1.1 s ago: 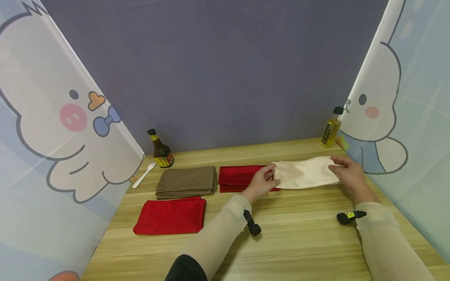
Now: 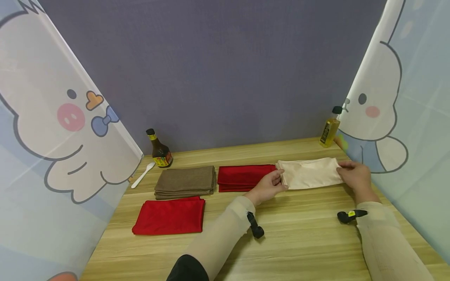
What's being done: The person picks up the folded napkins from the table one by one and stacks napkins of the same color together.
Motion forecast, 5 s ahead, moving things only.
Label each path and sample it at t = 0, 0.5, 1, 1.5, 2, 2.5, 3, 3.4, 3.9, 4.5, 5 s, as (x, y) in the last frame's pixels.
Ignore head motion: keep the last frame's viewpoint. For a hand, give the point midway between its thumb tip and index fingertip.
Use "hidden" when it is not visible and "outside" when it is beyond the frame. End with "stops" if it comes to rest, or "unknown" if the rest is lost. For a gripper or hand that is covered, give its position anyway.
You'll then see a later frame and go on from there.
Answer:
left hand: (288, 180) (289, 181) (280, 178) (261, 171) (243, 172) (220, 176) (193, 180) (169, 180) (155, 186) (147, 193) (148, 198)
right hand: (344, 168) (345, 170) (344, 167) (323, 159) (296, 160) (268, 168) (248, 175) (233, 179) (220, 185) (209, 196) (207, 202)

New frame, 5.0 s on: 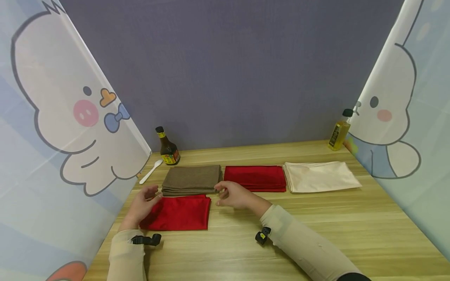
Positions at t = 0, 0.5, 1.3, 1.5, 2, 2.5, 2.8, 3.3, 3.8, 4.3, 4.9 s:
folded red napkin: (177, 213) (182, 215) (189, 216) (190, 216) (196, 216) (197, 216) (198, 214) (199, 209) (200, 203) (206, 198) (216, 191)
left hand: (155, 194) (161, 202) (170, 212) (171, 211) (178, 212) (179, 209) (179, 207) (177, 201) (175, 195) (179, 191) (186, 185)
right hand: (213, 200) (213, 203) (213, 206) (214, 205) (219, 208) (222, 212) (221, 207) (222, 200) (223, 194) (229, 186) (239, 179)

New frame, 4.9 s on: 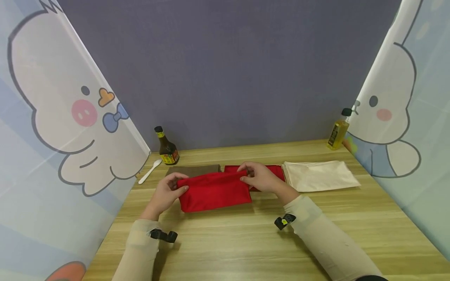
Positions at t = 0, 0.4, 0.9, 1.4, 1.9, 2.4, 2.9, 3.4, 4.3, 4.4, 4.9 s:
folded red napkin: (214, 191) (221, 184) (227, 177) (234, 173) (240, 170) (245, 170) (248, 172) (252, 174) (253, 175) stops
left hand: (185, 185) (190, 177) (196, 168) (204, 162) (209, 158) (216, 158) (221, 161) (225, 164) (227, 165) (228, 165) (230, 168)
right hand: (239, 178) (245, 172) (253, 165) (260, 161) (266, 159) (271, 159) (272, 161) (276, 163) (277, 167) stops

